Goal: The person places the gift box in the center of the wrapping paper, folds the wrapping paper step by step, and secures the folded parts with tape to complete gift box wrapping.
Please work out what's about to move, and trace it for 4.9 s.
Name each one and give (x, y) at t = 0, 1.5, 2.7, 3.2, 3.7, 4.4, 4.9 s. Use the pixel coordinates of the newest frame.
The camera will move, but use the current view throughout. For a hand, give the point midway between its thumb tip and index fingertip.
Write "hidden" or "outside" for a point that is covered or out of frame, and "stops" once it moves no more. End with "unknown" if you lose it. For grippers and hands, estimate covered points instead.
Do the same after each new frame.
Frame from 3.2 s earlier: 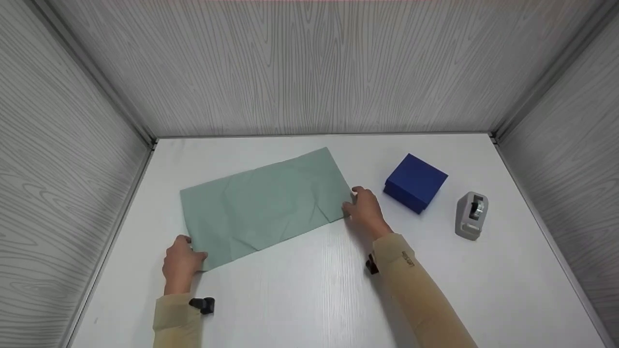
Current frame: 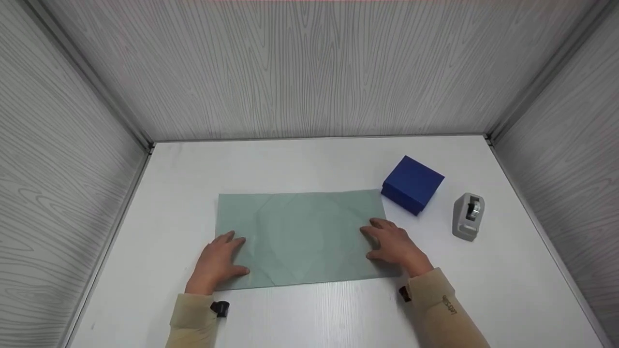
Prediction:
blue gift box: (412, 185) (412, 184) (412, 194) (415, 204) (416, 205) (415, 206) (408, 197)
left hand: (242, 250) (269, 216) (360, 220) (378, 223) (394, 227) (398, 225) (385, 210)
right hand: (361, 238) (425, 190) (434, 194) (436, 204) (437, 206) (435, 207) (428, 200)

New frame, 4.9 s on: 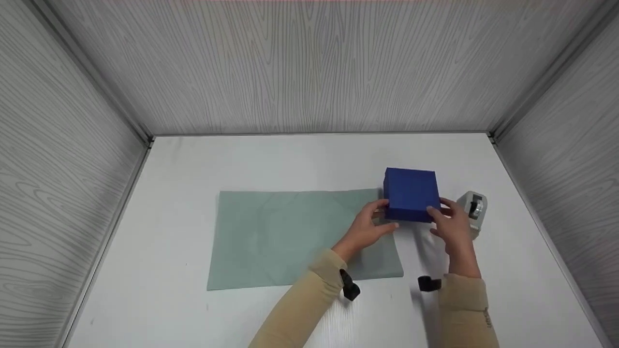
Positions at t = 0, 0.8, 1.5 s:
blue gift box: (411, 194) (370, 195) (335, 205)
left hand: (388, 208) (341, 194) (306, 208)
right hand: (431, 197) (384, 201) (352, 212)

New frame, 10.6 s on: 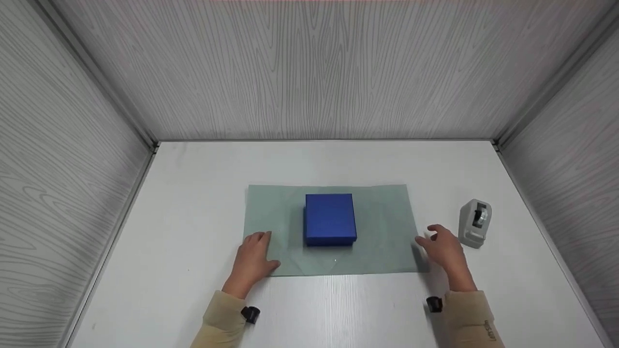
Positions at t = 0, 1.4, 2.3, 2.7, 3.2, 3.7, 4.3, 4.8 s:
green and blue wrapping paper: (331, 228) (334, 227) (323, 226) (318, 225) (315, 225) stops
blue gift box: (330, 219) (330, 219) (330, 219) (330, 219) (330, 219) (330, 219) (330, 219) (312, 203)
left hand: (270, 242) (274, 244) (289, 227) (319, 216) (329, 206) (319, 204) (310, 207) (312, 206)
right hand: (418, 229) (422, 240) (370, 229) (348, 231) (337, 234) (347, 218) stops

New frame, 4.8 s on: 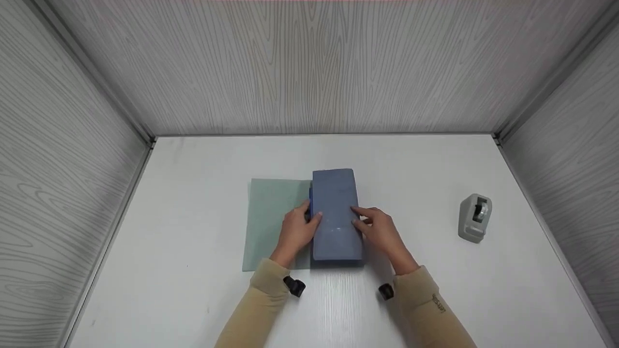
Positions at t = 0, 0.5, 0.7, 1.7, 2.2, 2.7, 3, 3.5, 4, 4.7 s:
left hand: (311, 201) (313, 201) (314, 201) (314, 201) (311, 202) (274, 215) (247, 226) (243, 229) (247, 225) (253, 212)

